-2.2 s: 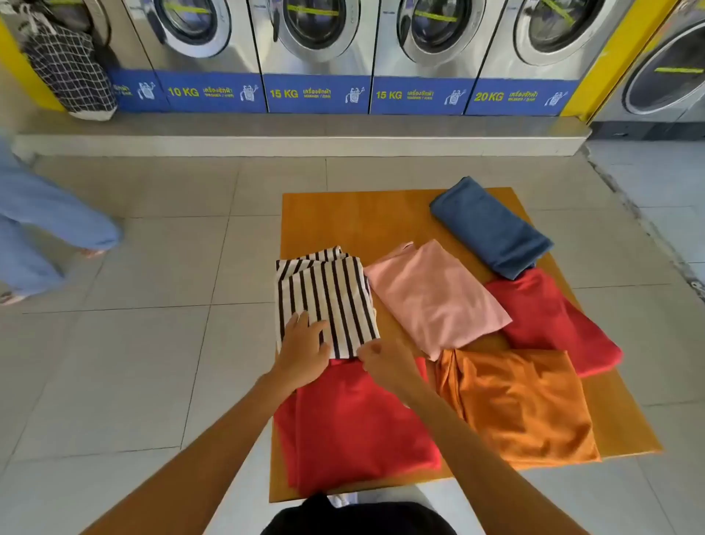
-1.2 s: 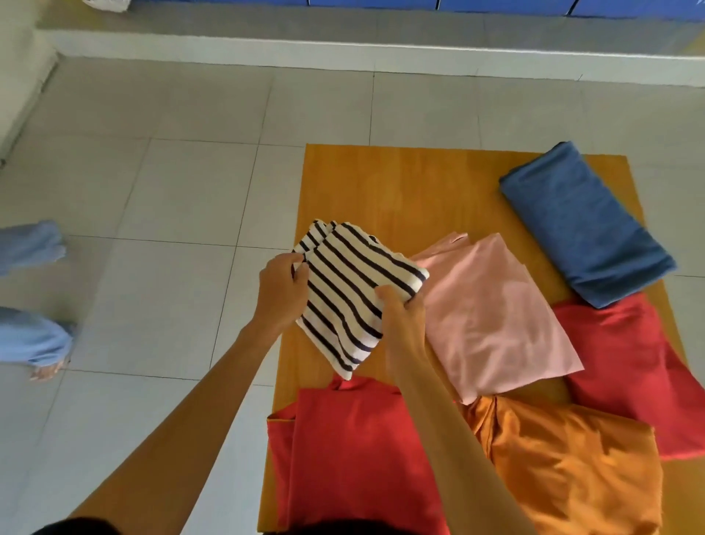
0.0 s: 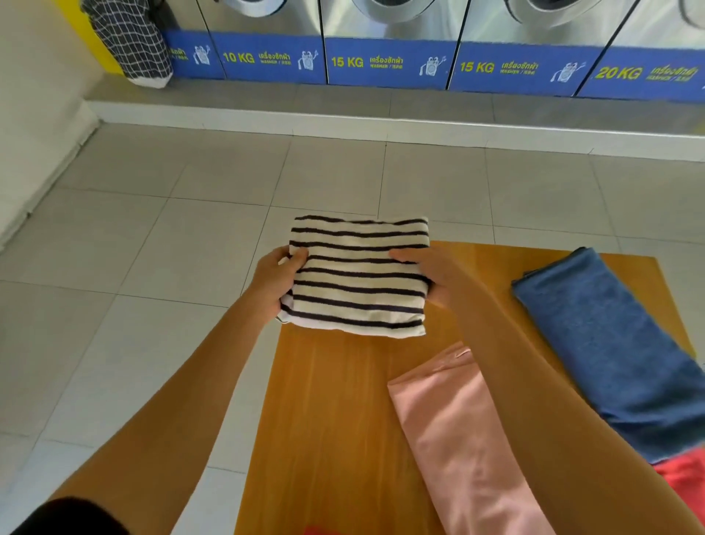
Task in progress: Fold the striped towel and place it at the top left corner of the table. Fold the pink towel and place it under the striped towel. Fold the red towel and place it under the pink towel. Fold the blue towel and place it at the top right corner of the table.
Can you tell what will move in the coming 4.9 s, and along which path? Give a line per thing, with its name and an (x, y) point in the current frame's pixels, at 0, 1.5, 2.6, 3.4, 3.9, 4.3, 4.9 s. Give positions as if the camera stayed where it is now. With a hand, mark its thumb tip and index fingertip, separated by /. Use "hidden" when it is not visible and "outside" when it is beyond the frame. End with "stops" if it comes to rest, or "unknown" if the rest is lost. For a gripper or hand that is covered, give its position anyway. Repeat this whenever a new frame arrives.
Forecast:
pink towel: (463, 441) (368, 448) (331, 398) stops
left hand: (306, 250)/(303, 250) (300, 438)/(296, 411) outside (256, 521)/(236, 509) outside/(259, 514) outside (586, 513)/(569, 461)
right hand: (386, 260)/(397, 251) (432, 439)/(454, 430) outside (373, 530)/(385, 533) outside outside outside

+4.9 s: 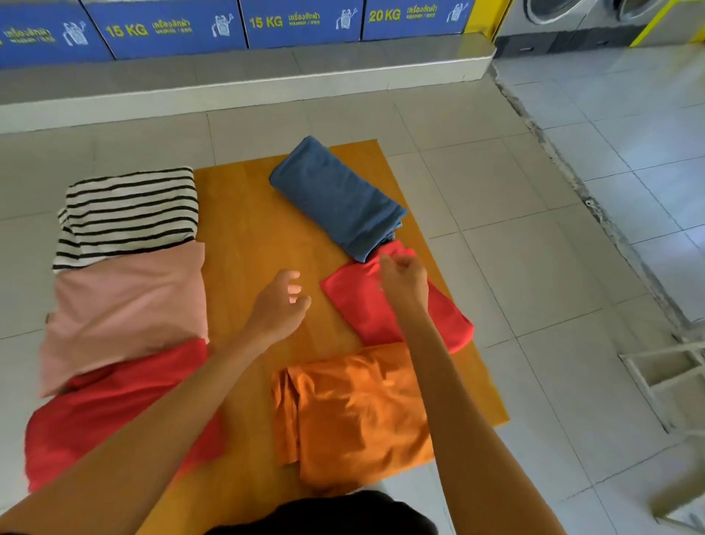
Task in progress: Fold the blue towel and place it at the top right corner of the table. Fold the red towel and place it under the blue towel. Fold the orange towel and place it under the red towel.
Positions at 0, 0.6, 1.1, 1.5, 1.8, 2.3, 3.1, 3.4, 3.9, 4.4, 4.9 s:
blue towel: (337, 199) (325, 185) (272, 174) stops
smaller red towel: (380, 303) (380, 303) (380, 303) (380, 303) (380, 303) (354, 286) (266, 250) (274, 253) stops
orange towel: (355, 417) (355, 417) (355, 417) (355, 417) (355, 417) (355, 417) (355, 417) (355, 417) (310, 367) (296, 347) (285, 353)
left hand: (305, 293)/(299, 271) (292, 185)/(266, 156) (267, 187)/(235, 166) (257, 200)/(223, 170) (342, 247)/(304, 238) (332, 284)/(320, 286) (248, 265)/(224, 283) (251, 344)/(216, 330) (259, 358)/(255, 327) (242, 336)/(237, 310) (196, 378)/(182, 350)
right hand: (382, 259)/(385, 266) (359, 195)/(374, 188) (319, 169)/(327, 148) (323, 172)/(332, 159) (419, 257)/(430, 252) (366, 264)/(376, 257) (286, 256)/(293, 231) (336, 252)/(346, 233) (328, 325)/(350, 322) (311, 307)/(334, 304) (318, 315)/(318, 311)

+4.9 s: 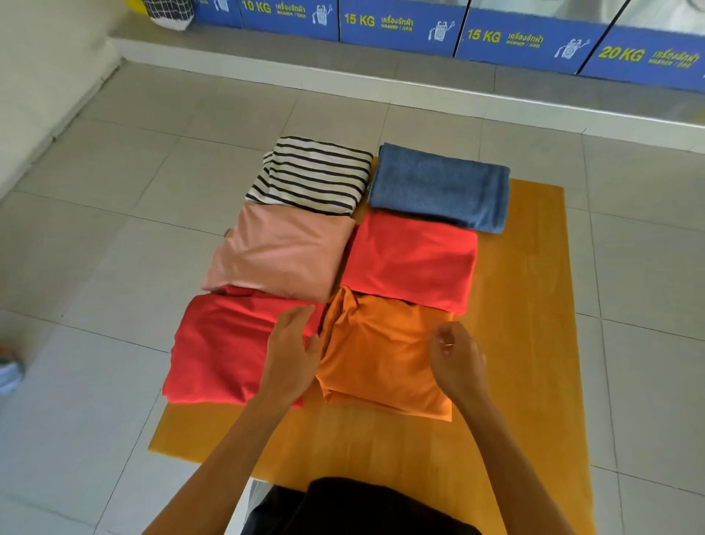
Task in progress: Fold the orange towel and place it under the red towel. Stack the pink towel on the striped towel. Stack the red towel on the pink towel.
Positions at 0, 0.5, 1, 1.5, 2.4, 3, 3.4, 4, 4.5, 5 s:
pink towel: (283, 252) (283, 252) (283, 252) (271, 247) (256, 121) (293, 148) (252, 142) stops
larger red towel: (231, 347) (231, 347) (231, 347) (231, 347) (231, 347) (231, 347) (231, 347) (234, 330) (244, 273) (299, 132)
left hand: (310, 335)/(310, 306) (244, 319)/(254, 306) (185, 277)/(195, 266) (234, 237)/(232, 250) (236, 115)/(247, 128) (273, 142)/(273, 159) (226, 241)/(217, 246) (214, 308)/(206, 296) (206, 245)/(219, 248) (269, 91)/(264, 96)
right hand: (433, 336)/(433, 333) (319, 327)/(310, 324) (298, 293)/(294, 297) (325, 235)/(343, 259) (322, 126)/(329, 131) (346, 157)/(358, 168) (347, 223)/(345, 235) (279, 316)/(295, 328) (299, 252)/(316, 253) (356, 106)/(359, 124)

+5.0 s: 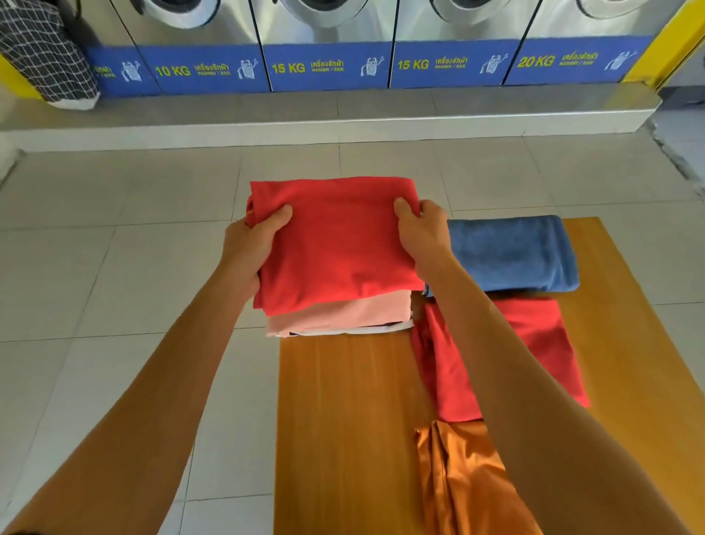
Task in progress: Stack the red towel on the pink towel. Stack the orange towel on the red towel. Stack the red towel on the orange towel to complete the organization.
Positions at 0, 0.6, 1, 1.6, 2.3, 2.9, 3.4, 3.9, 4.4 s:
larger red towel: (336, 243) (338, 270) (335, 318) stops
smaller red towel: (518, 351) (518, 351) (518, 351) (518, 351) (518, 351) (518, 351) (469, 365) (423, 467) (393, 476)
orange towel: (468, 480) (468, 480) (468, 480) outside (332, 253) (336, 274) stops
left hand: (297, 208)/(286, 213) (292, 254)/(266, 266) (318, 379)/(310, 374) (419, 487)/(398, 496) (277, 218)/(275, 234) (273, 272)/(246, 267) (402, 374)/(395, 359) (374, 476)/(360, 452) (363, 434)/(344, 425)
right hand: (400, 198)/(400, 213) (401, 248)/(409, 245) (527, 393)/(529, 387) (479, 503)/(489, 513) (382, 212)/(385, 210) (447, 261)/(448, 259) (498, 353)/(547, 354) (477, 439)/(510, 435) (459, 428)/(457, 450)

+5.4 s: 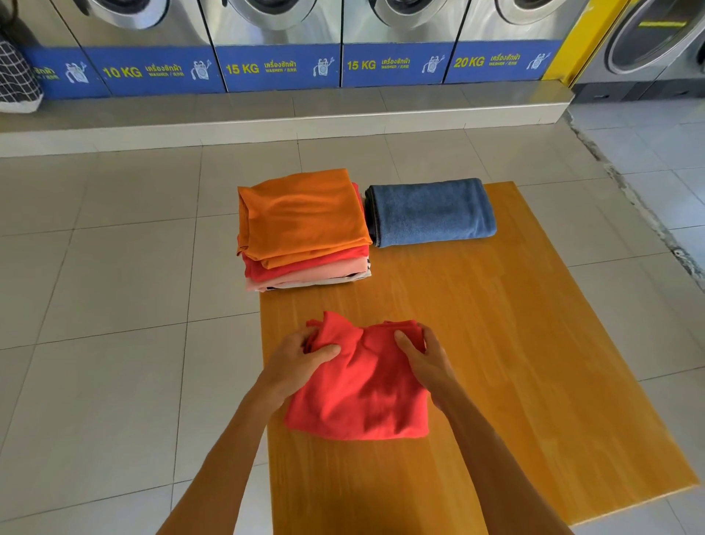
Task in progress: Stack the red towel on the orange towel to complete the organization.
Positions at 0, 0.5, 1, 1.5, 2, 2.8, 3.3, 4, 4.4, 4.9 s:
smaller red towel: (360, 378) (358, 379) (344, 381) (340, 385) (321, 296) (302, 211) (303, 217) (308, 212) stops
left hand: (343, 344)/(337, 330) (330, 339)/(328, 326) (312, 340)/(305, 336) (304, 339)/(289, 363) (278, 276)/(277, 272) (244, 190)/(246, 205) (248, 194)/(239, 205) (288, 186)/(275, 166) (320, 190)/(310, 169) (318, 192)/(309, 170)
right hand: (397, 330)/(403, 329) (402, 336)/(405, 338) (403, 329)/(404, 336) (385, 344)/(391, 359) (378, 245)/(371, 255) (329, 165)/(340, 182) (338, 171)/(352, 181) (380, 204)/(370, 189) (353, 229)/(357, 215) (379, 224)/(367, 212)

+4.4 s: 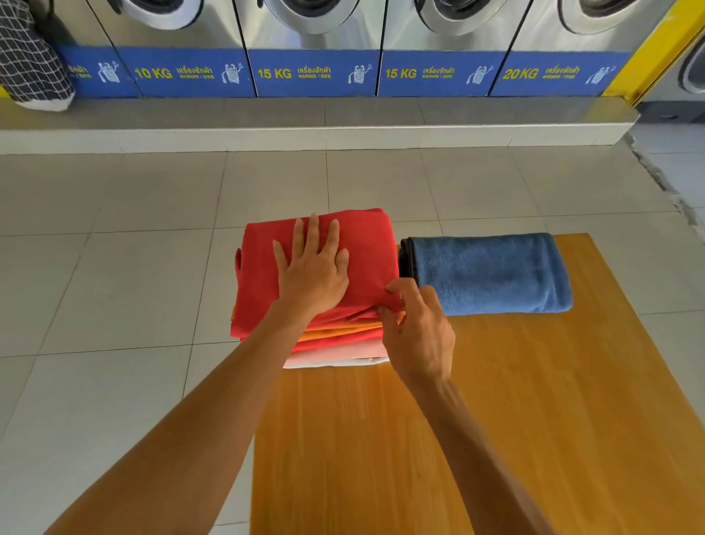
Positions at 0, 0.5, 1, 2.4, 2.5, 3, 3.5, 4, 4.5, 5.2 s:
left hand: (344, 247)/(333, 217) (342, 250)/(332, 219) (333, 223)/(326, 206) (342, 233)/(341, 213) (334, 244)/(333, 217) (225, 240)/(234, 268) (231, 244)/(244, 259) (251, 222)/(256, 243) (222, 254)/(224, 249) (342, 271)/(325, 232)
right hand: (384, 305)/(391, 287) (420, 306)/(405, 287) (381, 251)/(411, 264) (413, 225)/(397, 231) (356, 224)/(344, 207) (324, 233)/(324, 210) (291, 265)/(295, 231) (285, 322)/(287, 242) (382, 243)/(391, 237) (342, 241)/(343, 213)

